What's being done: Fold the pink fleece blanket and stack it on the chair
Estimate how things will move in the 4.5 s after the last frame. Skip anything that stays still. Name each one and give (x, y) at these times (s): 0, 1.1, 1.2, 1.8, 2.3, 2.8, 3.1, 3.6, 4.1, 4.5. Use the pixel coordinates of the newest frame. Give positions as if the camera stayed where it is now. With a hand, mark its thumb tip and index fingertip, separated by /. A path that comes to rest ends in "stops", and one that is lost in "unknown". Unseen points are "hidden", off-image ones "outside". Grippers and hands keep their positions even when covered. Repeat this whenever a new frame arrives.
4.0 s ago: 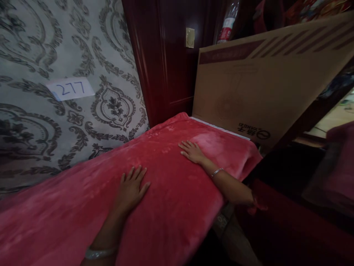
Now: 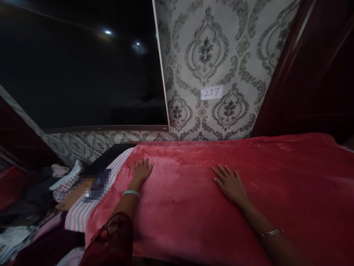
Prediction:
left hand: (151, 164)/(147, 159) (175, 164)/(176, 158) (174, 165)/(176, 158) (174, 165)/(175, 158) (175, 163)/(176, 157) (209, 163)/(206, 155) (245, 179)/(238, 167) (168, 158)/(163, 154) (179, 158)/(176, 151) (187, 166)/(188, 158)
right hand: (214, 177)/(212, 168) (182, 169)/(178, 160) (179, 170)/(176, 162) (239, 167)/(238, 161) (263, 168)/(264, 163) (265, 167)/(267, 163) (265, 168)/(266, 164) (265, 168)/(266, 164) (225, 165)/(222, 157) (238, 160)/(236, 154)

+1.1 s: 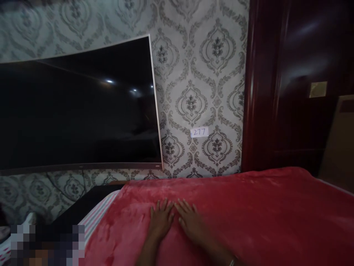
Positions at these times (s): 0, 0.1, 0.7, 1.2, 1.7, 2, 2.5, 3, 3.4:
left hand: (171, 214)/(172, 203) (171, 214)/(173, 204) (171, 214)/(171, 204) (172, 212)/(172, 202) (212, 210)/(207, 198) (256, 231)/(244, 213) (163, 204)/(156, 198) (176, 204)/(172, 194) (187, 216)/(186, 203)
right hand: (181, 221)/(175, 207) (178, 223)/(173, 209) (244, 213)/(241, 204) (270, 214)/(268, 206) (271, 212)/(270, 206) (272, 213)/(270, 207) (271, 213)/(271, 207) (229, 212)/(224, 200) (242, 203)/(237, 195)

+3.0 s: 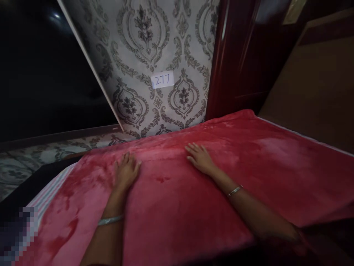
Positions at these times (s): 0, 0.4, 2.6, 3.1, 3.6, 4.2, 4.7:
left hand: (139, 163)/(135, 155) (151, 169)/(152, 159) unknown
right hand: (187, 157)/(184, 149) (198, 148)/(196, 142) (250, 119)/(251, 117) (295, 131)/(297, 131) (284, 144)/(289, 140) (250, 155)/(251, 148) (185, 179)/(182, 164)

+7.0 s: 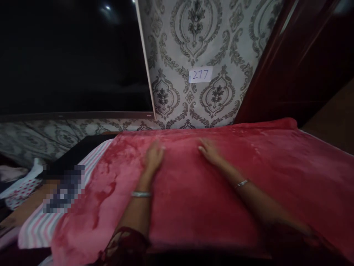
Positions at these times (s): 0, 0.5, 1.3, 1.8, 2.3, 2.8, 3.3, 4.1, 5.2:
left hand: (162, 147)/(161, 141) (159, 160)/(155, 154) (186, 150)/(183, 143) (127, 152)/(121, 159) (189, 162)/(185, 152) (138, 167)/(131, 160) (166, 186)/(165, 172) (164, 187)/(164, 173) (202, 151)/(199, 143)
right hand: (197, 147)/(196, 140) (204, 154)/(203, 147) (203, 154)/(202, 148) (204, 154)/(203, 147) (204, 154)/(203, 147) (205, 153)/(204, 147) (187, 198)/(181, 179) (237, 262)/(220, 225) (226, 150)/(225, 141)

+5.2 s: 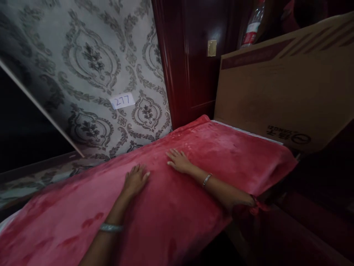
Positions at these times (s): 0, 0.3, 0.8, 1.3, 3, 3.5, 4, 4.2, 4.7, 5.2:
pink fleece blanket: (158, 192) (158, 192) (158, 192) (158, 192) (177, 167) (179, 172) (178, 177) (178, 192) stops
left hand: (147, 173)/(144, 166) (149, 172)/(147, 167) (147, 173)/(145, 167) (146, 175)/(144, 169) (150, 174)/(146, 176) (153, 174)/(148, 173) (152, 172)/(149, 172) (154, 173)/(151, 174) (151, 172)/(151, 176) (146, 170)/(147, 174)
right hand: (167, 163)/(167, 153) (194, 146)/(194, 142) (189, 145)/(187, 141) (227, 132)/(228, 129) (237, 125)/(236, 122) (241, 123)/(241, 121) (233, 126)/(233, 126) (212, 134)/(213, 134) (198, 146)/(200, 149) (199, 143)/(201, 144)

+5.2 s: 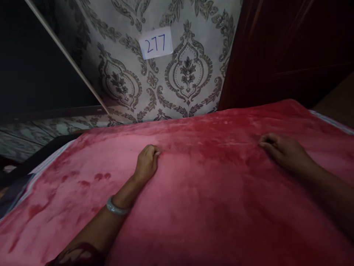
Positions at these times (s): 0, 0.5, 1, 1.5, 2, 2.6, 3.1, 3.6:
pink fleece blanket: (194, 185) (196, 186) (196, 186) (198, 186) (191, 183) (184, 182) (182, 184) (178, 182)
left hand: (158, 151)/(158, 155) (167, 158)/(164, 160) (165, 156)/(161, 159) (167, 158)/(166, 160) (171, 160)/(170, 160) (133, 165)/(136, 165) (99, 169)/(99, 170) (87, 162)/(92, 164)
right hand: (258, 144)/(259, 146) (253, 147)/(252, 151) (247, 154)/(249, 153) (247, 151)/(251, 154) (213, 154)/(211, 145) (173, 163)/(175, 163) stops

